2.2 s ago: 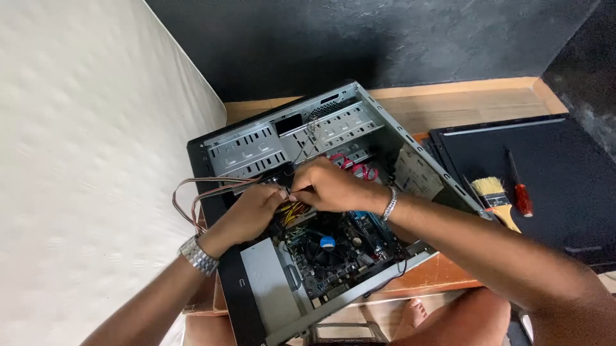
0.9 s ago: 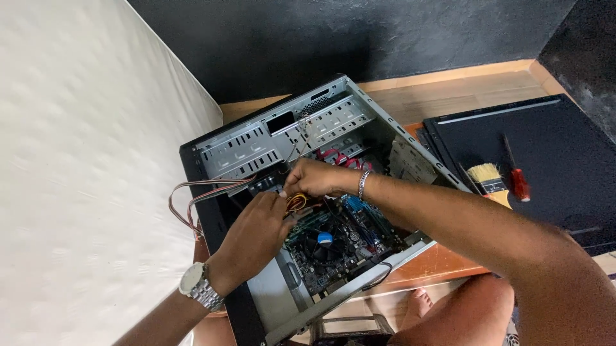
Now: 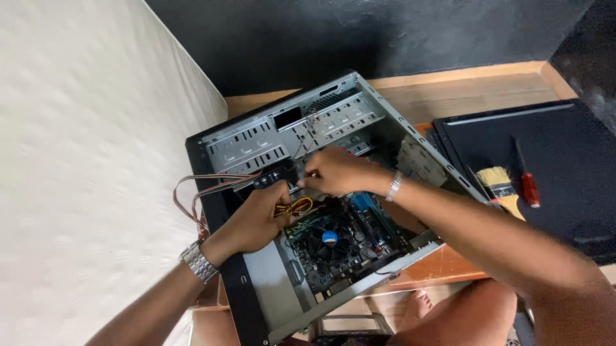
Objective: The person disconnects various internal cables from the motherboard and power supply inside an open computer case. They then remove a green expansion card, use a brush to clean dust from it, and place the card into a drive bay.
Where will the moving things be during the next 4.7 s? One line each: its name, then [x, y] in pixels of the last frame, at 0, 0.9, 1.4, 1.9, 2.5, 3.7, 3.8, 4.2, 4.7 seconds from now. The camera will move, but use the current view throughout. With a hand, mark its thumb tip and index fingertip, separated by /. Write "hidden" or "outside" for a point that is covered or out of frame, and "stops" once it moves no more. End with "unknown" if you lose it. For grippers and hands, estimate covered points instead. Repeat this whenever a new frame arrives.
right hand: [307, 186]/[315, 193] [306, 234]/[310, 226] [316, 216]/[322, 223] [274, 186]/[276, 190] [300, 199]/[303, 202] [309, 240]/[304, 246] [310, 214]/[303, 222] [291, 187]/[285, 190] [290, 199]/[296, 200]

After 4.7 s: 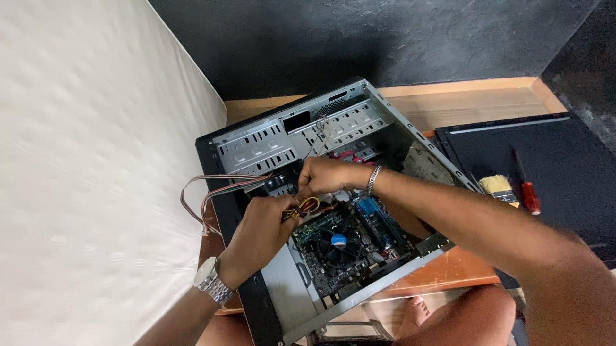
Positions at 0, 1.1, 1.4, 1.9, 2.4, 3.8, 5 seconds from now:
bundle of yellow, red and black power wires: [302, 208] [300, 198] [299, 199] [289, 210] [298, 205] [298, 202] [292, 208]
left hand: [303, 219]/[300, 210] [294, 208]/[290, 197] [296, 208]/[292, 198] [292, 213]/[293, 206] [300, 219]/[283, 207] [293, 211]/[288, 192] [297, 219]/[291, 208]
right hand: [298, 201]/[303, 202] [307, 243]/[296, 222] [303, 225]/[301, 222] [295, 200]/[291, 199] [286, 195]/[287, 200] [301, 238]/[292, 223] [291, 189]/[285, 193]

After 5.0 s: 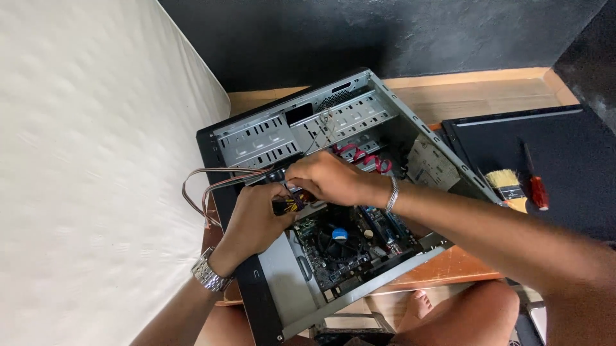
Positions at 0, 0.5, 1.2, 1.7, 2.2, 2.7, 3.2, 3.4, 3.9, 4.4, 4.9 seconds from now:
bundle of yellow, red and black power wires: [293, 202] [303, 203] [303, 200] [308, 202] [309, 208] [310, 207] [305, 205] [300, 207] [297, 208] [302, 206] [298, 200]
left hand: [297, 212]/[291, 202] [296, 216]/[297, 201] [300, 210]/[294, 199] [311, 212]/[304, 201] [310, 200]/[309, 201] [310, 206]/[311, 200] [302, 210]/[303, 206] [298, 207]/[305, 203] [297, 204]/[299, 197] [300, 201]/[298, 202] [298, 204]/[291, 207]
right hand: [292, 183]/[286, 187] [297, 198]/[297, 196] [328, 197]/[332, 201] [322, 225]/[322, 221] [322, 219]/[318, 221] [312, 202]/[307, 202] [313, 198]/[309, 198] [304, 200]/[300, 199] [306, 198]/[303, 199] [309, 201]/[310, 207] [301, 194]/[300, 199]

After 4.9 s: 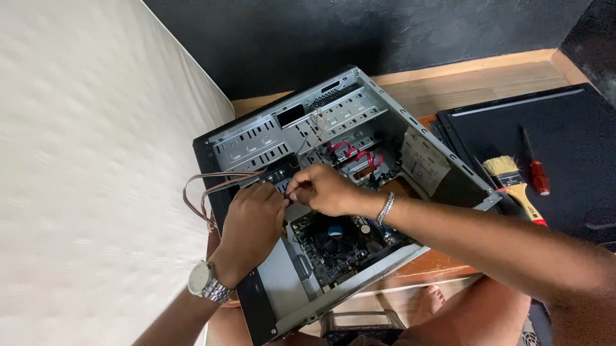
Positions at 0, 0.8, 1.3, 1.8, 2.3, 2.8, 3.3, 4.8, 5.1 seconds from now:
bundle of yellow, red and black power wires: [288, 199] [287, 192] [286, 195] [291, 197] [287, 188] [286, 183] [295, 188] [289, 188] [289, 188]
left hand: [287, 203]/[282, 206] [268, 187]/[265, 203] [277, 189]/[277, 194] [278, 201]/[273, 197] [271, 192]/[267, 183] [275, 210]/[271, 214] [283, 209]/[279, 215] [332, 127]/[320, 138] [330, 131]/[321, 143]
right hand: [291, 193]/[291, 198] [301, 202]/[300, 196] [294, 198]/[295, 210] [286, 216]/[309, 217] [327, 216]/[333, 215] unknown

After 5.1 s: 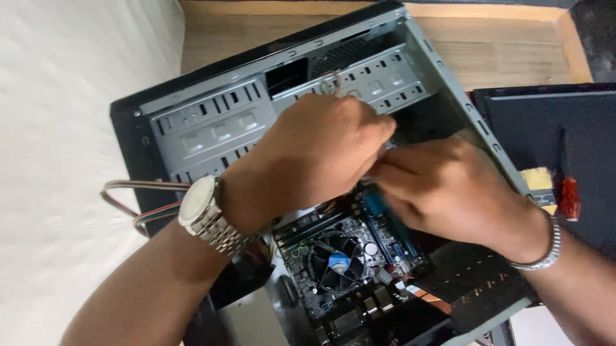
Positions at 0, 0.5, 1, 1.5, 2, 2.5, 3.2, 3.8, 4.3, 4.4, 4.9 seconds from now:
open computer case: [322, 192] [322, 192] [322, 192] [322, 192] [322, 192] [331, 199] [325, 195] [310, 194] stops
multicolored ribbon cable: [130, 190] [130, 190] [130, 190] [130, 190] [115, 245] [100, 202] [413, 92] [442, 136] [402, 76] [438, 67] [456, 65]
left hand: [370, 139]/[354, 159] [362, 193]/[351, 198] [359, 201]/[354, 210] [219, 163]/[201, 118] [111, 267]/[120, 261] [176, 340]/[187, 181] outside [543, 177]/[537, 105] [472, 134]/[490, 88] [513, 157]/[529, 80] [562, 216]/[558, 110]
right hand: [398, 169]/[380, 188] [374, 218]/[372, 216] [363, 216]/[371, 211] [355, 211]/[350, 210] [365, 204]/[375, 211] [480, 333]/[498, 298] [480, 317]/[486, 287] [463, 303]/[468, 278] [482, 226]/[458, 229] [525, 202]/[485, 201] [580, 122]/[545, 143]

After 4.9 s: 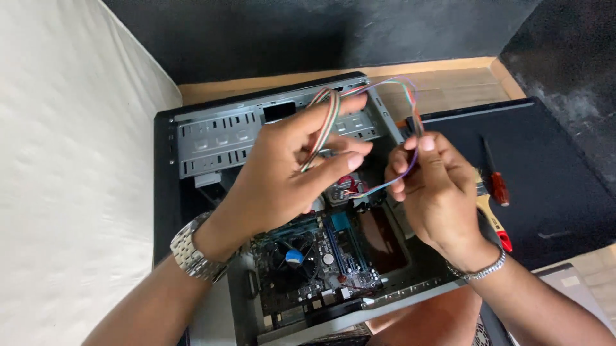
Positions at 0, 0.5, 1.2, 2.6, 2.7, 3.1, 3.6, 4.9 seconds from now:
multicolored ribbon cable: [342, 96] [344, 109] [346, 126] [343, 140] [353, 156] [345, 159] [353, 163] [360, 169]
left hand: [362, 164]/[366, 113] [352, 190]/[361, 182] [353, 180]/[373, 164] [337, 160]/[316, 142] [318, 169]/[313, 165] [268, 185]/[292, 178] [283, 192]/[296, 186] [288, 209]/[301, 198]
right hand: [425, 138]/[409, 153] [436, 139]/[443, 114] [371, 177]/[366, 166] [370, 243]/[362, 245] [388, 243]/[390, 253] [407, 238]/[409, 248] [403, 255]/[399, 263] [400, 264]/[407, 273]

